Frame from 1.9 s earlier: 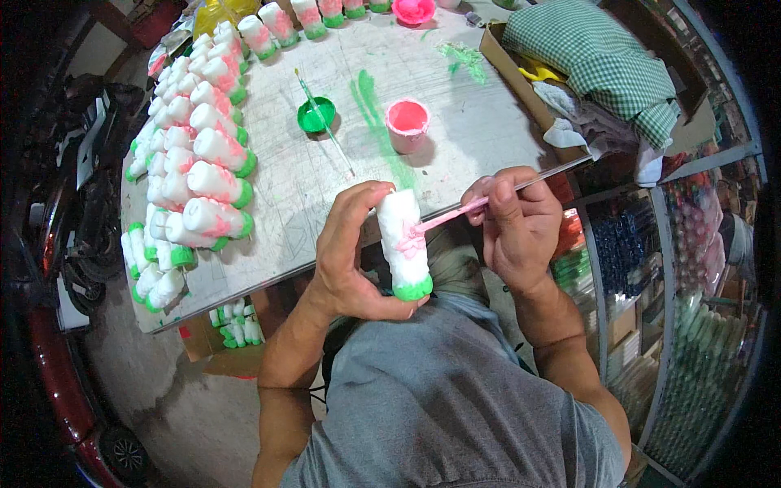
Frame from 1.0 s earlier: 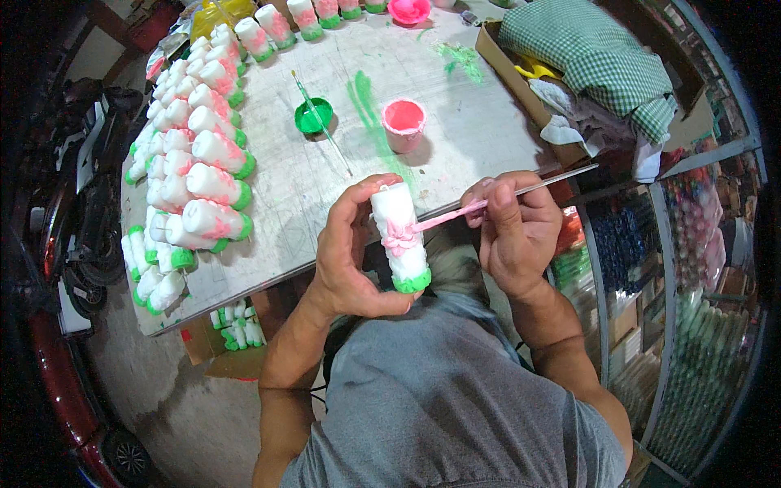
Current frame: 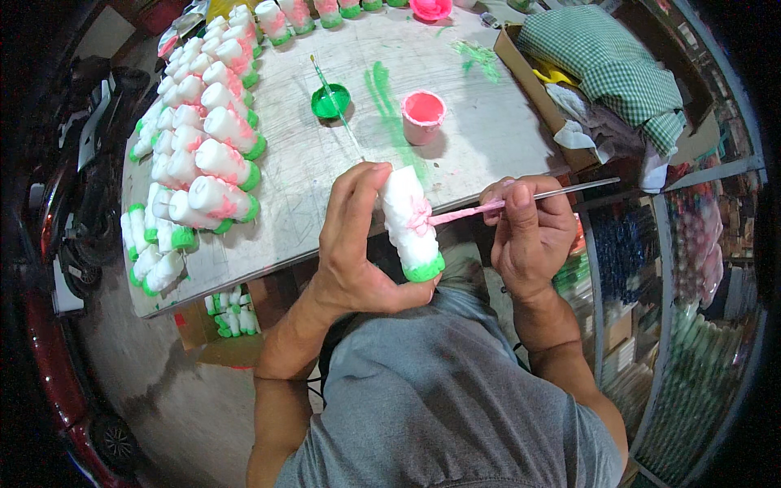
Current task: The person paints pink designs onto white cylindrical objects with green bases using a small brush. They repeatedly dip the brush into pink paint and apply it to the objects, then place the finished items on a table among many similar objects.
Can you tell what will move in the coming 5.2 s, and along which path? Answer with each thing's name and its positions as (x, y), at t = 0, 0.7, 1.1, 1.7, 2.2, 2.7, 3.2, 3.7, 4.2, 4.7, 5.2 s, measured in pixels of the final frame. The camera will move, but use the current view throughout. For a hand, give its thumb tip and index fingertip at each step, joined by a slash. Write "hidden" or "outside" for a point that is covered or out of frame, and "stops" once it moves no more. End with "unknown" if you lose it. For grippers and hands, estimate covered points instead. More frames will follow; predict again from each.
white candle with green base: (411, 224) (391, 230) (388, 234) (411, 218) (425, 216) (433, 219) (447, 216) (435, 210) (435, 210) (443, 207) (442, 211)
pink paintbrush: (522, 199) (499, 207) (500, 203) (521, 261) (525, 259) (536, 203) (553, 208) (553, 204) (550, 192) (554, 184) (562, 191)
left hand: (424, 266)/(386, 165) (408, 272)/(365, 170) (404, 273)/(362, 171) (423, 245)/(392, 176) (431, 241)/(404, 169) (444, 245)/(398, 165) (457, 239)/(414, 160) (448, 237)/(399, 159) (450, 244)/(403, 158) (458, 240)/(411, 153) (455, 251)/(405, 145)
right hand: (516, 190)/(508, 190) (494, 201)/(484, 197) (484, 198)/(480, 194) (481, 248)/(492, 250) (495, 243)/(508, 234) (522, 195)/(518, 193) (536, 198)/(537, 199) (531, 198)/(533, 194) (543, 186)/(535, 185) (539, 177)/(535, 175) (552, 186)/(545, 182)

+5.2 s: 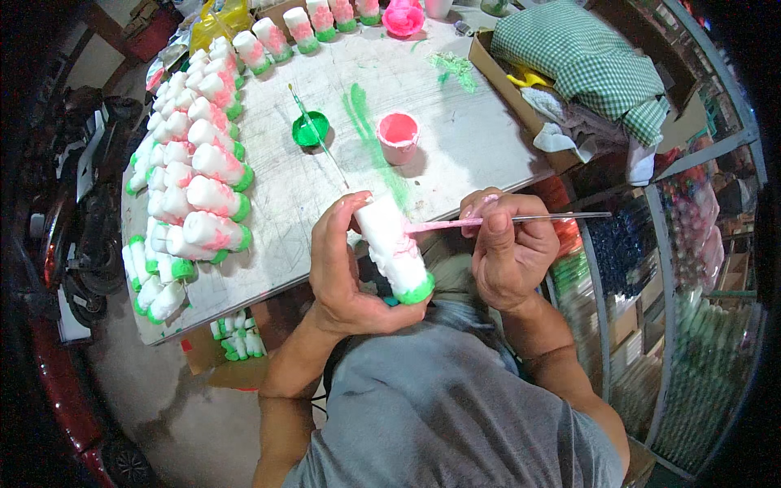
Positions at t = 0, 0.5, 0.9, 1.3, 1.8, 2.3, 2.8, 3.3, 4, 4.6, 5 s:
white candle with green base: (394, 248) (377, 262) (367, 265) (372, 262) (378, 262) (373, 265) (367, 269) (374, 265) (384, 258) (380, 259) (340, 254)
pink paintbrush: (508, 220) (484, 233) (475, 239) (477, 241) (483, 236) (468, 266) (462, 266) (469, 264) (480, 240) (488, 231) (465, 234)
left hand: (415, 281)/(350, 194) (389, 301)/(355, 202) (379, 298)/(346, 209) (384, 295)/(353, 210) (388, 292)/(358, 210) (385, 297)/(353, 214) (379, 296)/(349, 219) (387, 299)/(353, 216) (397, 291)/(360, 205) (392, 298)/(360, 207) (354, 310)/(306, 198)
right hand: (494, 217)/(491, 212) (488, 232)/(479, 223) (459, 237)/(460, 228) (461, 237)/(461, 231) (469, 232)/(470, 226) (447, 265)/(450, 258) (439, 262)/(442, 257) (450, 259)/(450, 254) (466, 235)/(462, 232) (499, 223)/(485, 220) (480, 220)/(464, 222)

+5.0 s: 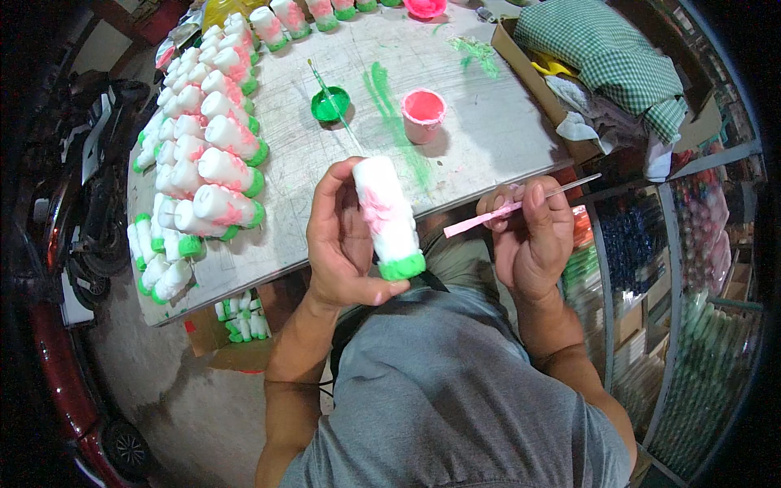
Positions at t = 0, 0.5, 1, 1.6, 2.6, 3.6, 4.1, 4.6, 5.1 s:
white candle with green base: (388, 218) (374, 228) (378, 234) (389, 233) (379, 234) (376, 228) (378, 223) (374, 231) (359, 235)
pink paintbrush: (524, 203) (500, 201) (504, 218) (496, 230) (504, 235) (480, 226) (499, 208) (484, 211) (464, 224)
left hand: (401, 282)/(350, 156) (397, 291)/(349, 163) (400, 269)/(346, 176) (400, 257)/(361, 184) (402, 265)/(349, 183) (392, 260)/(350, 177) (395, 272)/(343, 162) (399, 276)/(337, 169) (381, 282)/(325, 179)
right hand: (540, 189)/(522, 191) (520, 187)/(502, 190) (517, 208)/(504, 209) (481, 230)/(482, 221) (504, 231)/(496, 227) (475, 224)/(468, 219) (508, 206)/(497, 202) (505, 212)/(485, 199) (474, 278)/(457, 232)

